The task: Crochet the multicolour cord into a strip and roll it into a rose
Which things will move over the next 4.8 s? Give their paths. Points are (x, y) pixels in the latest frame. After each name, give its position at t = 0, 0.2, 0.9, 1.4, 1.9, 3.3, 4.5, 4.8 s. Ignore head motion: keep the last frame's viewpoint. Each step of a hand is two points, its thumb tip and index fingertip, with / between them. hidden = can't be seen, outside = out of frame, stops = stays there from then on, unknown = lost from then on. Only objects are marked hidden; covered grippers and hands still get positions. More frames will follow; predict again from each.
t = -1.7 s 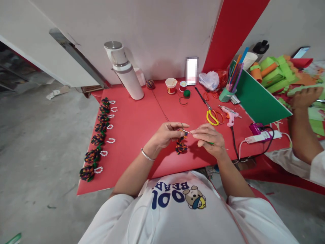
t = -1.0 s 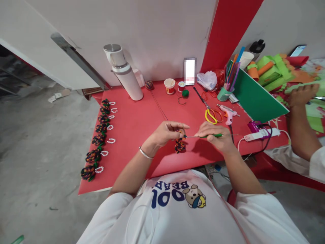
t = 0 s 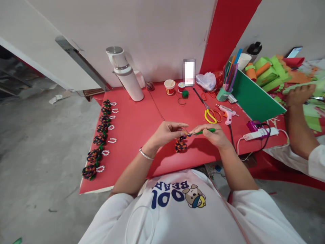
green-handled crochet hook: (207, 131) (207, 130) (196, 140) (204, 136) (198, 131) (203, 137) (199, 139) (194, 142)
multicolour crocheted cord strip: (181, 144) (181, 143) (183, 140) (179, 141) (179, 139) (179, 140) (175, 139) (174, 139)
left hand: (188, 135)/(189, 126) (186, 133)/(187, 125) (188, 126)/(185, 118) (182, 130)/(183, 122) (184, 130)/(185, 120) (183, 131)/(183, 122) (185, 129)/(182, 111) (185, 129)/(176, 107)
right hand: (202, 132)/(195, 133) (200, 131)/(193, 132) (188, 137)/(186, 131) (195, 136)/(189, 134) (196, 130)/(188, 128) (194, 141)/(190, 134) (190, 136)/(185, 132) (186, 138)/(183, 131)

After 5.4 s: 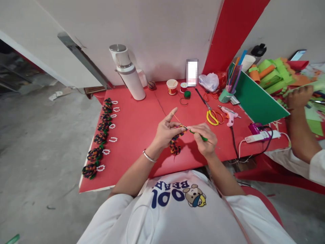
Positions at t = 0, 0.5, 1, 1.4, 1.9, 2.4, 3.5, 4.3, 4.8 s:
green-handled crochet hook: (201, 137) (198, 139) (201, 139) (203, 141) (202, 133) (198, 131) (192, 133) (201, 138) (200, 138)
multicolour crocheted cord strip: (175, 144) (174, 142) (172, 142) (170, 141) (173, 142) (175, 141) (181, 142) (181, 139) (182, 137)
left hand: (187, 128)/(176, 108) (186, 130)/(181, 111) (184, 129)/(179, 111) (182, 132)/(183, 113) (187, 133)/(189, 115) (187, 128)/(183, 112) (180, 136)/(172, 118) (186, 130)/(181, 112) (187, 127)/(181, 112)
right hand: (192, 135)/(187, 131) (190, 139)/(187, 135) (192, 140)/(189, 136) (195, 142)/(191, 140) (200, 132)/(194, 131) (193, 127)/(189, 126) (186, 145)/(187, 133) (191, 134)/(186, 131) (190, 134)/(187, 130)

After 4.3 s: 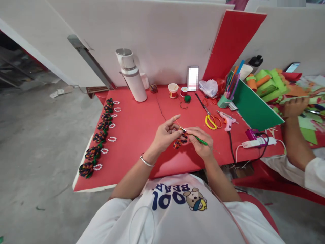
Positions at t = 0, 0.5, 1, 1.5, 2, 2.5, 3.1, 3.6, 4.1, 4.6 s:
green-handled crochet hook: (200, 140) (198, 141) (201, 135) (198, 138) (201, 136) (203, 135) (203, 136) (205, 128) (194, 141) (208, 131)
left hand: (185, 132)/(181, 115) (186, 129)/(181, 115) (185, 128)/(181, 115) (184, 128)/(179, 114) (184, 128)/(180, 115) (185, 128)/(181, 116) (186, 129)/(181, 116) (185, 131)/(185, 120) (185, 127)/(184, 117) (184, 132)/(185, 123)
right hand: (190, 136)/(185, 133) (189, 136)/(186, 132) (194, 131)/(190, 129) (189, 132)/(185, 129) (192, 130)/(188, 128) (194, 130)/(190, 129) (193, 131)/(189, 129) (196, 129)/(191, 130) (186, 135)/(185, 131) (195, 131)/(191, 133)

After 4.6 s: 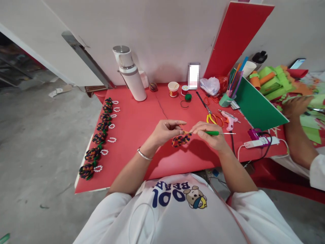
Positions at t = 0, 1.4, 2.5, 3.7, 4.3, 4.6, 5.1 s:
green-handled crochet hook: (210, 133) (208, 142) (210, 134) (202, 142) (206, 142) (199, 146) (207, 143)
left hand: (185, 133)/(186, 124) (191, 134)/(190, 124) (190, 136)/(191, 126) (192, 130)/(187, 116) (191, 131)/(189, 117) (194, 132)/(193, 118) (189, 135)/(191, 121)
right hand: (197, 132)/(192, 135) (195, 141)/(191, 136) (202, 133)/(195, 133) (191, 137)/(188, 134) (194, 138)/(192, 134) (190, 137)/(190, 133) (195, 143)/(192, 136)

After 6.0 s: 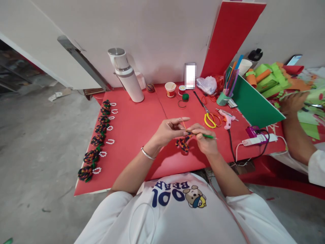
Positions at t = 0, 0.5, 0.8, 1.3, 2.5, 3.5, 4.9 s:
green-handled crochet hook: (206, 136) (204, 139) (204, 132) (204, 133) (208, 129) (202, 143) (197, 145)
left hand: (189, 134)/(190, 120) (189, 134)/(189, 122) (185, 135)/(186, 125) (182, 131)/(183, 123) (186, 134)/(186, 127) (186, 133)/(187, 124) (190, 133)/(190, 120)
right hand: (197, 136)/(190, 133) (194, 136)/(191, 132) (197, 133)/(191, 132) (192, 134)/(187, 134) (201, 130)/(194, 133) (190, 141)/(187, 135) (189, 138)/(188, 134)

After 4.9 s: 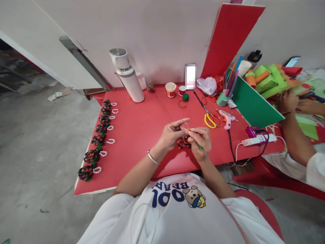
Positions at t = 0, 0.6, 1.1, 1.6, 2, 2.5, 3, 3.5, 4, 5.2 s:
green-handled crochet hook: (198, 144) (209, 139) (200, 142) (209, 130) (197, 142) (209, 132) (202, 138) (201, 142) (208, 139) (202, 143)
left hand: (191, 133)/(190, 120) (185, 136)/(187, 125) (192, 130)/(188, 117) (188, 136)/(189, 125) (188, 131)/(186, 120) (185, 136)/(188, 127) (190, 132)/(190, 121) (189, 131)/(188, 122) (184, 133)/(186, 124) (189, 133)/(190, 121)
right hand: (190, 138)/(189, 133) (196, 142)/(193, 137) (191, 136)/(189, 131) (199, 135)/(194, 135) (188, 137)/(184, 133) (196, 133)/(192, 134) (192, 134)/(189, 131) (191, 137)/(187, 133) (195, 141)/(191, 137) (190, 140)/(188, 134)

